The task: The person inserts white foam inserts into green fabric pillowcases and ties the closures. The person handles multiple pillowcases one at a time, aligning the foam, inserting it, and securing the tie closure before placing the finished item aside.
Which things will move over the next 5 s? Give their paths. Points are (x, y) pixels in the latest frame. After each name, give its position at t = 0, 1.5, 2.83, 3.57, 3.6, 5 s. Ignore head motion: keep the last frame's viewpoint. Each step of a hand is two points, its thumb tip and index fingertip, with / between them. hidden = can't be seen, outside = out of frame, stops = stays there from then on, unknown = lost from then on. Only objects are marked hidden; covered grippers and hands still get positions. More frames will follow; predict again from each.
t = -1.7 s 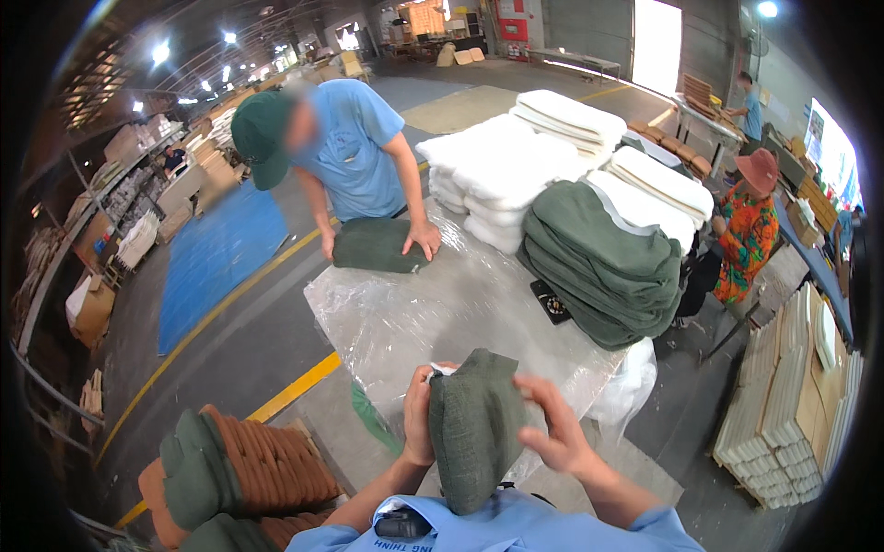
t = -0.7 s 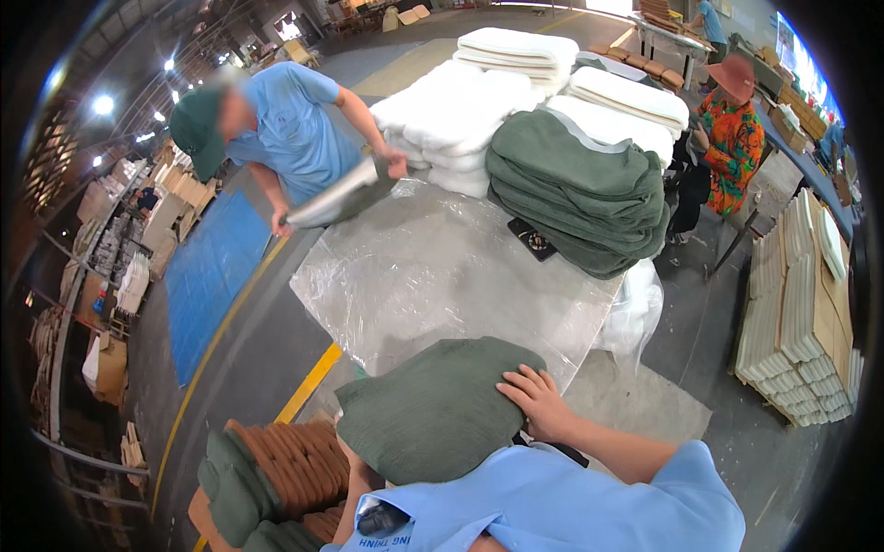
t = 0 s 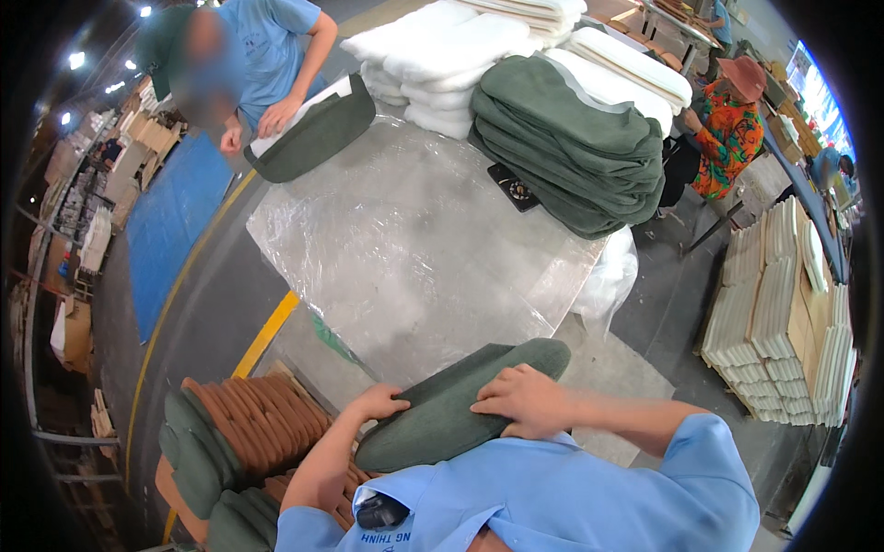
green pillowcase with white foam insert: (456, 407) (471, 415) (457, 397) (467, 320) (467, 320) (483, 312)
left hand: (408, 403)/(405, 400) (381, 455)/(376, 454) (332, 359)/(345, 366) (396, 199)/(430, 199) (397, 200)/(432, 199) (417, 199)/(434, 198)
right hand: (502, 417)/(476, 397) (551, 366)/(564, 381) (554, 333)/(551, 344) (510, 315)/(507, 298) (505, 291)/(500, 276) (437, 197)/(428, 193)

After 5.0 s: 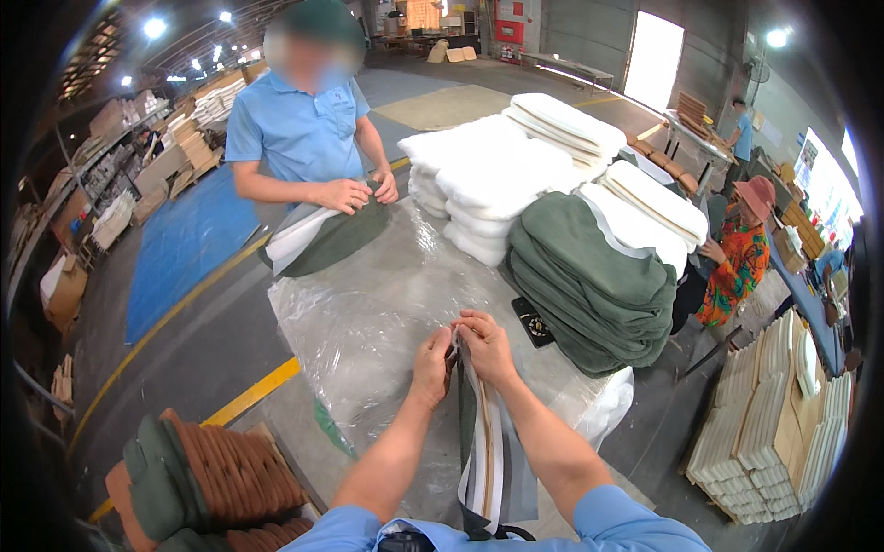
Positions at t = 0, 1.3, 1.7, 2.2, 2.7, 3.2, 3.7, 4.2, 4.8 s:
green pillowcase with white foam insert: (486, 439) (470, 431) (472, 436) (481, 432) (482, 432) (475, 429) (471, 424) (473, 437) (473, 422)
left hand: (444, 327)/(459, 328) (302, 392)/(284, 382) (457, 358)/(458, 346) (446, 343)/(446, 345) (452, 339)/(445, 342) (503, 306)/(510, 327) (500, 322)/(507, 340) (458, 326)/(479, 346) (435, 312)/(461, 313)
right hand: (462, 328)/(454, 323) (465, 348)/(475, 306) (464, 348)/(470, 314) (466, 339)/(458, 332) (454, 344)/(449, 341) (445, 349)/(443, 345) (443, 361)/(442, 359) (461, 362)/(458, 363) (491, 310)/(476, 314)

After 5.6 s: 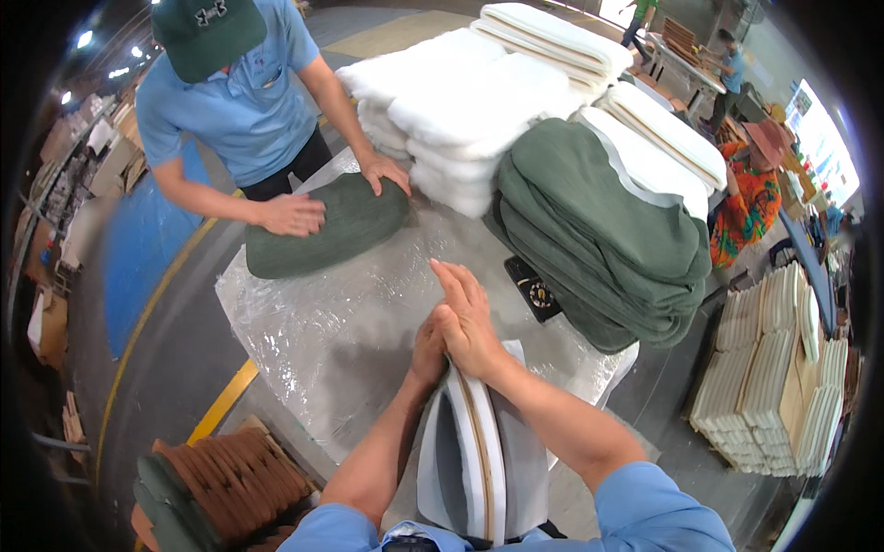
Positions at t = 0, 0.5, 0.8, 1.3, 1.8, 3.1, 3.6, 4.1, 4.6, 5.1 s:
green pillowcase with white foam insert: (477, 448) (437, 431) (438, 425) (462, 455) (465, 406) (506, 493) (514, 473) (528, 446) (552, 453) (567, 460)
left hand: (441, 309)/(459, 300) (281, 405)/(296, 407) (286, 437)/(310, 433) (333, 486)/(343, 474) (360, 487)/(344, 460) (411, 431)/(442, 384) (398, 517)/(405, 488) (478, 545)/(448, 504) (521, 531)/(499, 479) (549, 501)/(537, 449)
right hand: (447, 311)/(447, 266) (567, 442)/(552, 424) (578, 386)/(539, 389) (589, 386)/(552, 400) (593, 320)/(562, 333) (573, 486)/(535, 488) (645, 382)/(615, 373) (593, 337)/(583, 319) (585, 349)/(585, 325) (591, 362)/(591, 332)

